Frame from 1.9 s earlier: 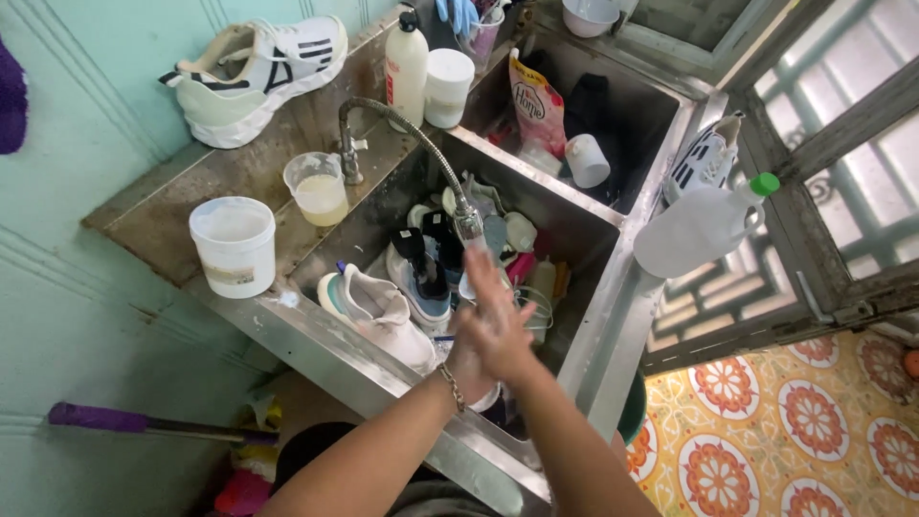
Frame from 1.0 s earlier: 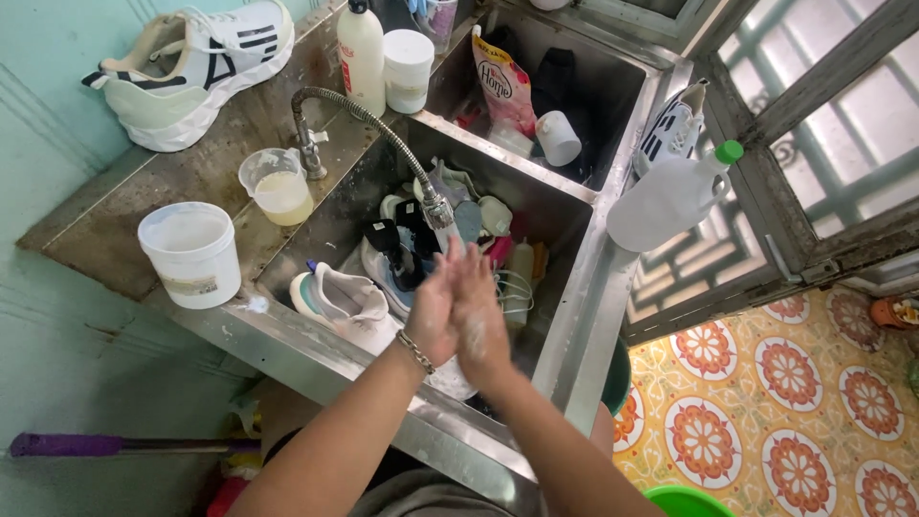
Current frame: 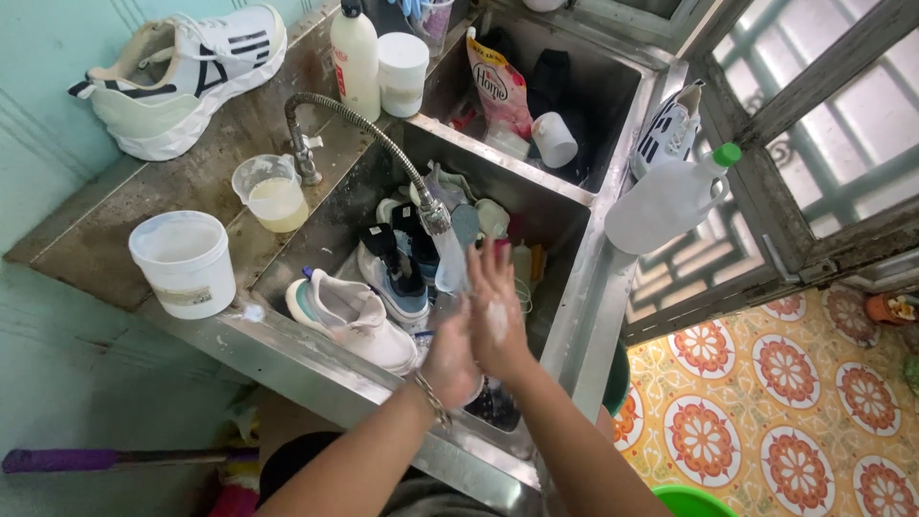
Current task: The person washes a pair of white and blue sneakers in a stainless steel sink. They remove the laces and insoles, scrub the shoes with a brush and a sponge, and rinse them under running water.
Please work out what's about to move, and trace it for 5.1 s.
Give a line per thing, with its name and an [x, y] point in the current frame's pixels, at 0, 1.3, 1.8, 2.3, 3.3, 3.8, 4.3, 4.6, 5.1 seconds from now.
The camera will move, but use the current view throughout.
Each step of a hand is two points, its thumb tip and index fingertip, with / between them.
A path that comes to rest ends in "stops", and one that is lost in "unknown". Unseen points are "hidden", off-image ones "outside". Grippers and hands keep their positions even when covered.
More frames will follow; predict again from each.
white shoelace: [491, 319] [476, 334] [463, 352] [480, 335] [452, 358] [471, 336] [443, 389] [459, 361] [459, 268]
white shoelace: [491, 319] [476, 334] [463, 352] [480, 335] [452, 358] [471, 336] [443, 389] [459, 361] [459, 268]
left hand: [449, 279]/[479, 270] [466, 285]/[474, 261] [440, 275]/[478, 266] [446, 307]/[456, 262] [454, 332]/[452, 284] [421, 283]/[449, 268] [426, 314]/[439, 285] [426, 292]/[451, 295] [431, 242]/[439, 244]
right hand: [472, 307]/[470, 253] [460, 310]/[463, 251] [447, 325]/[449, 277] [448, 312]/[468, 257] [444, 326]/[456, 269] [442, 315]/[452, 265] [479, 338]/[469, 298] [441, 340]/[445, 307] [438, 255]/[444, 250]

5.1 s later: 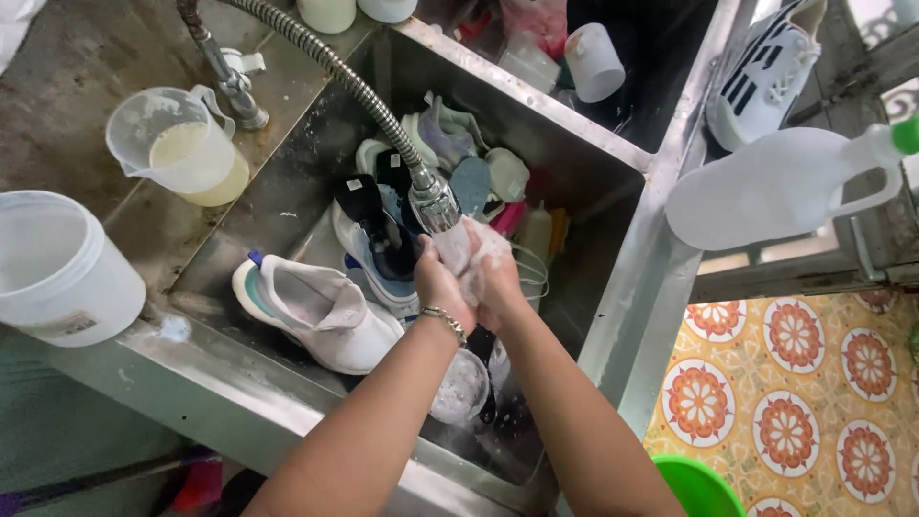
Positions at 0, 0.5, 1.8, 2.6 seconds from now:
white shoelace: [467, 258] [486, 241] [455, 243] [441, 242]
white shoelace: [467, 258] [486, 242] [459, 253] [520, 223]
left hand: [431, 223]/[442, 221] [443, 207]/[461, 204] [437, 214]/[445, 206] [433, 217]/[431, 208]
right hand: [440, 244]/[448, 233] [515, 203]/[507, 171] [452, 304]/[452, 279] [555, 196]/[567, 201]

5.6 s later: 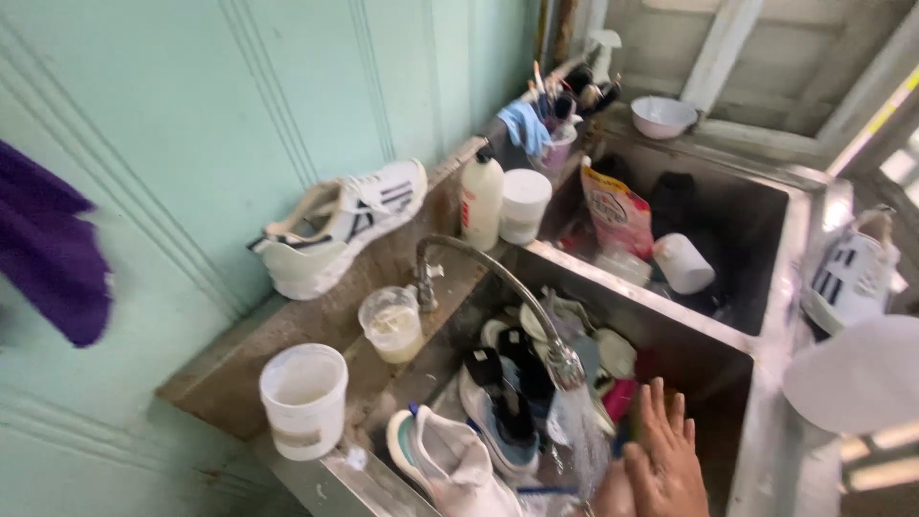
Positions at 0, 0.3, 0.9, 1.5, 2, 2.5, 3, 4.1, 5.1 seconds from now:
white shoelace: hidden hidden [614, 475] [630, 466] [592, 479] [584, 419] [583, 443] [587, 419] [583, 422]
left hand: [625, 469]/[665, 470] [667, 469]/[678, 443] [580, 405]/[607, 397] [608, 429]/[637, 422] [563, 395]/[586, 384] [553, 384]/[561, 378] [545, 399]/[575, 410] [582, 397]/[599, 386] [547, 392]/[596, 377]
right hand: [626, 439]/[644, 386] [629, 466]/[646, 409] [611, 485]/[623, 428] [633, 431]/[643, 383] [598, 486]/[582, 427] [572, 396]/[570, 381] [588, 382]/[586, 404] [614, 455]/[659, 406] [626, 406]/[622, 389]

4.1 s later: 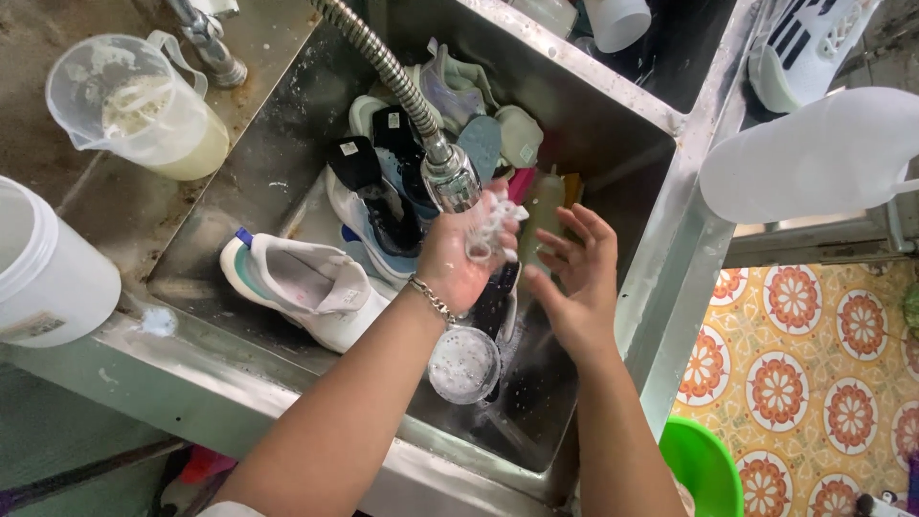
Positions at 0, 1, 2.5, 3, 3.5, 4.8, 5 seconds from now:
white shoelace: [492, 227] [485, 234] [504, 222] [540, 252] stops
blue and white sneaker with black tongue: [373, 208] [373, 208] [373, 204] [436, 273] [468, 237] [482, 237] [472, 266]
left hand: [489, 202]/[509, 186] [445, 200]/[507, 174] [443, 272]/[420, 259] [434, 282]/[410, 255] [379, 228]/[414, 231] [356, 122]/[341, 102] [284, 91]/[255, 61]
right hand: [521, 270]/[580, 210] [543, 215]/[536, 189] [531, 174]/[507, 226] [493, 244]/[495, 259] [487, 239]/[483, 241] [501, 233]/[493, 221] [493, 276]/[505, 231]

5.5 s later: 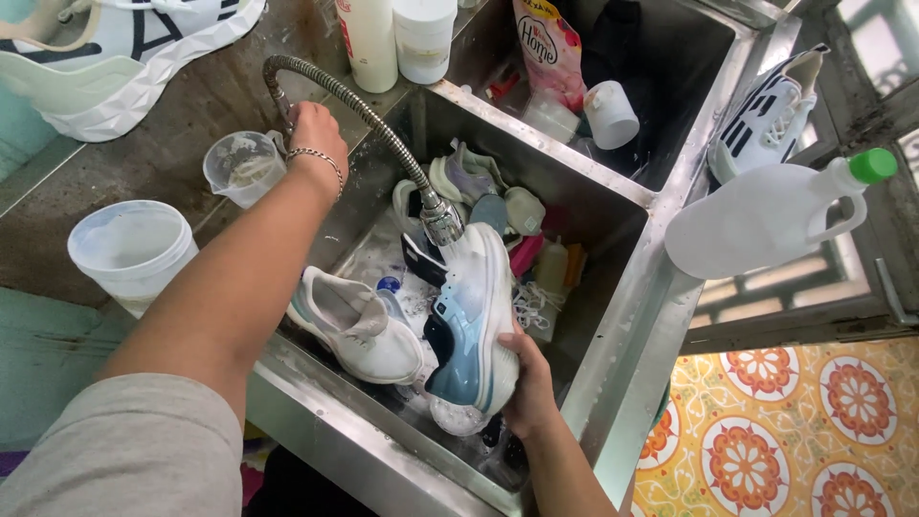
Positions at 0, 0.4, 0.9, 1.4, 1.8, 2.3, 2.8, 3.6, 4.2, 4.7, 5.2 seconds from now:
blue and white sneaker with black tongue: [471, 319] [478, 324] [490, 287] [346, 282] [359, 286] stops
left hand: [338, 153]/[324, 140] [332, 175]/[311, 137] [471, 333]/[454, 345] [356, 363]/[328, 354] [364, 371]/[337, 360] [361, 369]/[335, 360] [368, 365]/[342, 354] [363, 364]/[338, 347] [361, 361]/[334, 348] [354, 364]/[330, 344] [358, 368]/[334, 346]
right hand: [502, 333]/[481, 307] [509, 339]/[509, 285] [501, 295]/[528, 277] [473, 310]/[470, 304] [439, 323]/[435, 287] [439, 330]/[433, 317] [500, 340]/[508, 328] [518, 354]/[526, 351] [456, 350]/[464, 332] [557, 270]/[562, 271] [573, 260]/[571, 253]

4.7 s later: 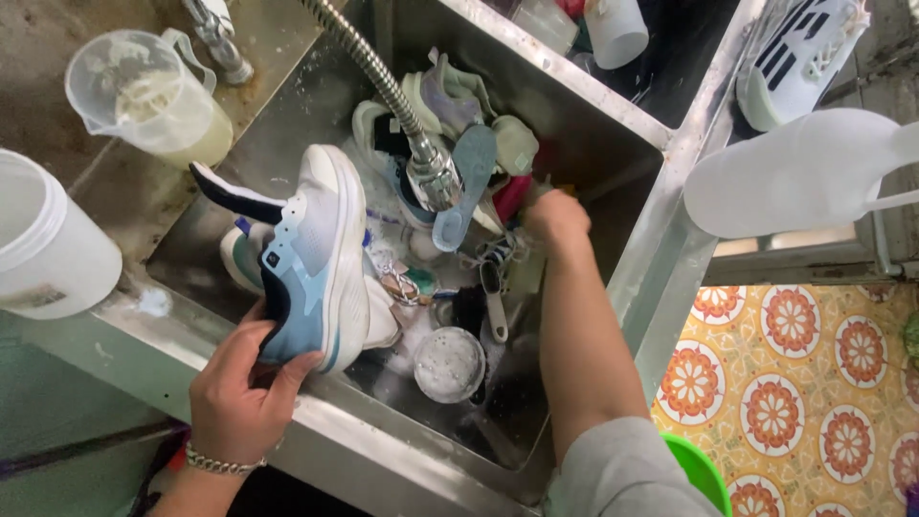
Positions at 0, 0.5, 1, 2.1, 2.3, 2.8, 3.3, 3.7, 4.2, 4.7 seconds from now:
blue and white sneaker with black tongue: [313, 263] [316, 262] [317, 270] [338, 321] [402, 361] [433, 359] [420, 349] [420, 347] [414, 355] [413, 381]
orange scrub brush: [555, 201] [552, 193] [537, 229] [489, 349] [490, 374] [493, 398] [473, 445] [487, 417] [500, 418] [490, 433]
left hand: [314, 355]/[282, 331] [320, 358]/[287, 331] [319, 349]/[290, 335] [364, 392]/[346, 331] [417, 445]/[411, 379] [461, 445]/[447, 390] [442, 440]/[449, 387] [456, 440]/[449, 389] [453, 434]/[449, 406] [459, 431]/[455, 395]
right hand: [539, 216]/[543, 216] [550, 199]/[547, 189] [527, 206]/[537, 219] [474, 376]/[487, 325] [506, 394]/[490, 341] [515, 365]/[506, 389] [494, 392]/[488, 420] [506, 376]/[502, 408] [514, 375]/[516, 412] [516, 390]/[512, 429]

